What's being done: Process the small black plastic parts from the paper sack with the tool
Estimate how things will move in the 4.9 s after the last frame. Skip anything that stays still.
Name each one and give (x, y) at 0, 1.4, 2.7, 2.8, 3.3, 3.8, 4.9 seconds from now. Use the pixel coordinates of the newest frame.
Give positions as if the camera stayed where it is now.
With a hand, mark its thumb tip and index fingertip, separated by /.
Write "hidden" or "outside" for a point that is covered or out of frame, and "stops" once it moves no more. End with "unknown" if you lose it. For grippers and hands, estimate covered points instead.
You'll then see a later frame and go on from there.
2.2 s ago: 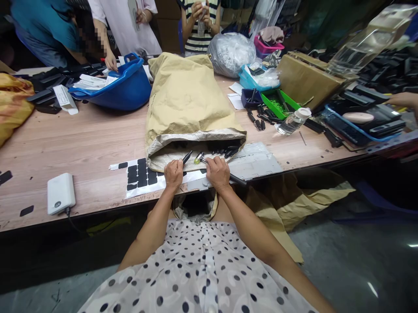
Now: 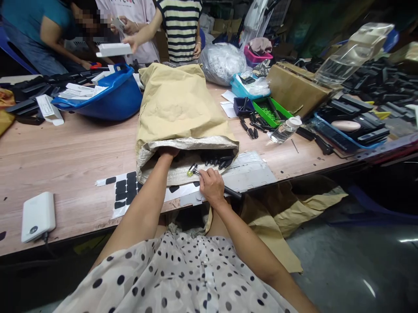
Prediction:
left hand: (182, 141)/(179, 133) (178, 178)/(177, 177) (180, 181)/(181, 177) stops

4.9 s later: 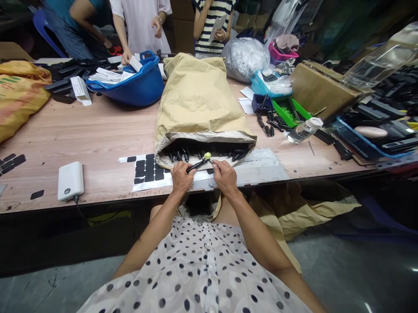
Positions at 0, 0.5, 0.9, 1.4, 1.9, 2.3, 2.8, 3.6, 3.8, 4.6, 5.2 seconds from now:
small hammer with yellow tip: (214, 164) (222, 163) (222, 163) (221, 162) (221, 162) (219, 162) (214, 165) (215, 165) (220, 164) stops
small black plastic part: (195, 166) (196, 165) (207, 204) hidden hidden hidden hidden hidden hidden hidden hidden
small black plastic part: hidden hidden (181, 160) (181, 160) (192, 167) (196, 165) (196, 166) (198, 163) (198, 164) hidden hidden
left hand: (192, 169)/(193, 168) (192, 168)/(193, 168) (204, 204)/(206, 201) (185, 169)/(184, 167) (188, 171)/(188, 169) (193, 167)/(193, 166) (195, 169)/(195, 166) (193, 167)/(194, 168) (191, 163)/(191, 172) (199, 188)/(199, 192) (191, 163)/(187, 162)
right hand: (214, 165)/(209, 162) (220, 158)/(217, 163) (219, 157)/(218, 164) (219, 157)/(218, 165) (219, 158)/(217, 165) (218, 161)/(216, 164) (212, 167)/(206, 161) (215, 167)/(210, 161) (218, 165)/(215, 161) stops

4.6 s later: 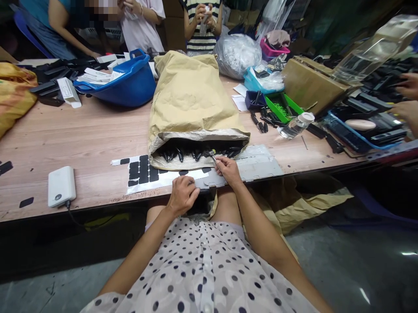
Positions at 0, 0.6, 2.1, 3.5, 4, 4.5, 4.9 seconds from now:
small hammer with yellow tip: (216, 160) (215, 161) (204, 167) (212, 163) stops
small black plastic part: hidden hidden (188, 166) (195, 175) hidden hidden hidden
left hand: (196, 188)/(196, 192) (186, 163)/(183, 162) (189, 167)/(190, 165) (192, 180)/(194, 180) (197, 207)/(199, 205) (176, 145)/(173, 148) (185, 164)/(184, 162)
right hand: (214, 161)/(211, 160) (213, 161)/(210, 160) (204, 167)/(198, 163) (209, 160)/(209, 162) stops

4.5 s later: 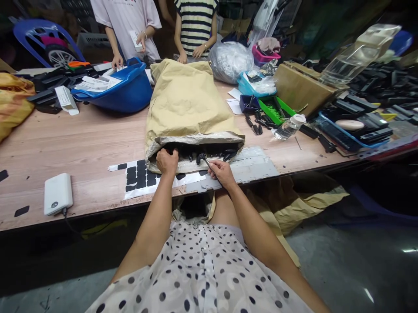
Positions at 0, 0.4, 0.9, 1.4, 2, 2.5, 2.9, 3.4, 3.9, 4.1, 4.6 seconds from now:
small hammer with yellow tip: (209, 164) (209, 164) (206, 166) (201, 168) (202, 168) (211, 164) (215, 161) (214, 161) (213, 162) (213, 162) (210, 164)
small black plastic part: (198, 160) (198, 160) (198, 160) (198, 160) (198, 160) (198, 160) (198, 160) (198, 160) (198, 160) (197, 161) (190, 167)
left hand: (173, 149)/(171, 152) (183, 168)/(182, 166) (186, 171)/(186, 168) (187, 172)/(187, 168) (187, 171)/(188, 168) (183, 167)/(186, 171) (182, 165)/(183, 174) (199, 209)/(199, 211) (201, 165)/(198, 165) (197, 164)/(195, 164) (186, 171)/(187, 167)
right hand: (206, 162)/(205, 165) (206, 163)/(205, 165) (206, 169)/(202, 166) (202, 169)/(197, 165) (201, 170)/(196, 166) (209, 163)/(207, 164) (212, 160)/(211, 163) (211, 160)/(211, 162) (210, 159)/(211, 162) (210, 159)/(210, 162) (208, 165)/(206, 163)

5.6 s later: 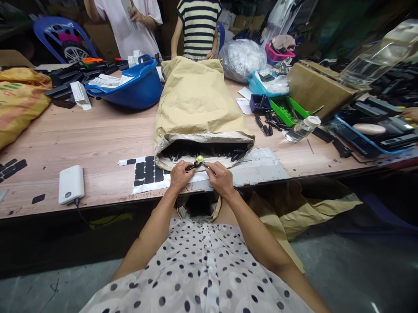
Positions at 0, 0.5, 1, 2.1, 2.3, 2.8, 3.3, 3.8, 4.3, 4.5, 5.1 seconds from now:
small hammer with yellow tip: (207, 167) (219, 162) (218, 161) (219, 161) (219, 162) (219, 162) (215, 165) (211, 170) (211, 169) (208, 170) (219, 168)
small black plastic part: (191, 166) (197, 166) (205, 188) hidden hidden hidden hidden hidden hidden hidden hidden
small black plastic part: hidden hidden hidden (176, 157) (176, 160) (195, 167) stops
left hand: (193, 169)/(194, 166) (189, 165)/(193, 167) (197, 188)/(201, 187) (178, 158)/(176, 156) (177, 162)/(175, 161) (195, 170)/(194, 167) stops
right hand: (207, 168)/(201, 164) (218, 164)/(215, 161) (217, 163)/(214, 160) (217, 162)/(214, 161) (218, 162)/(214, 160) (218, 163)/(215, 161) (216, 170)/(211, 162) (211, 172)/(205, 165) (210, 172)/(204, 165) (208, 173)/(200, 165) (221, 170)/(214, 165)

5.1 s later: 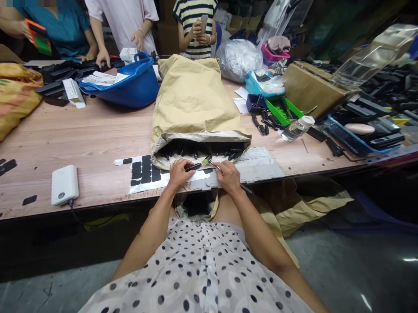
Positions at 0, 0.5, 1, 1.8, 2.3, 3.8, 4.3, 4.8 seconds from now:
small black plastic part: hidden hidden hidden (182, 154) (189, 165) (192, 165) (196, 175) hidden
left hand: (192, 171)/(193, 166) (192, 171)/(192, 170) (198, 209)/(199, 207) (182, 158)/(180, 155) (187, 168)/(188, 165) (190, 169)/(190, 165) (197, 180)/(197, 178) (198, 204)/(199, 205)

